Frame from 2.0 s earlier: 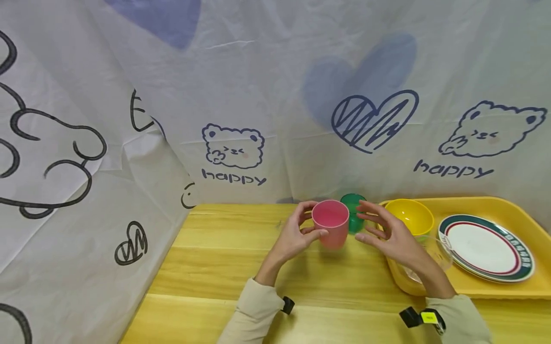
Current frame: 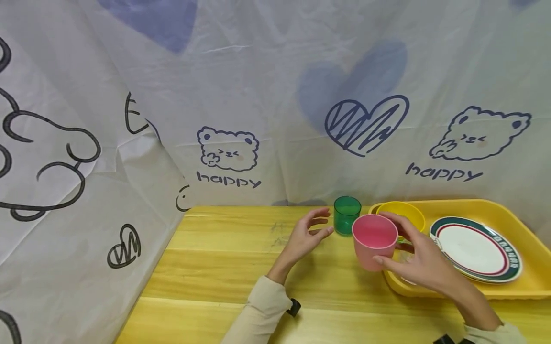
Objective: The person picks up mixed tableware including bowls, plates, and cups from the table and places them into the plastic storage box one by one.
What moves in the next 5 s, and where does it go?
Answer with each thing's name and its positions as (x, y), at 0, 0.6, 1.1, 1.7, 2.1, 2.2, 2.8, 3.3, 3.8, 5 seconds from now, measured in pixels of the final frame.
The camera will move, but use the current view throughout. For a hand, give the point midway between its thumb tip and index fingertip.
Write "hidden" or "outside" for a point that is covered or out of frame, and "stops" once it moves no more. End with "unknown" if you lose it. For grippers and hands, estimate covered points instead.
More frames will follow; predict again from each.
pink plastic cup: (375, 241) (418, 243) (434, 240) (437, 244) (429, 247) stops
green translucent cup: (347, 215) (347, 215) (347, 215) (347, 213) (346, 213) (346, 212) (346, 212) (346, 215) (335, 214) (341, 225)
left hand: (327, 216) (334, 209) (335, 208) (341, 209) (341, 209) (340, 209) (340, 209) (340, 210) (327, 209) (328, 219)
right hand: (369, 232) (412, 238) (428, 231) (431, 236) (424, 240) (422, 241) (424, 239) (416, 223) (405, 212) (349, 218)

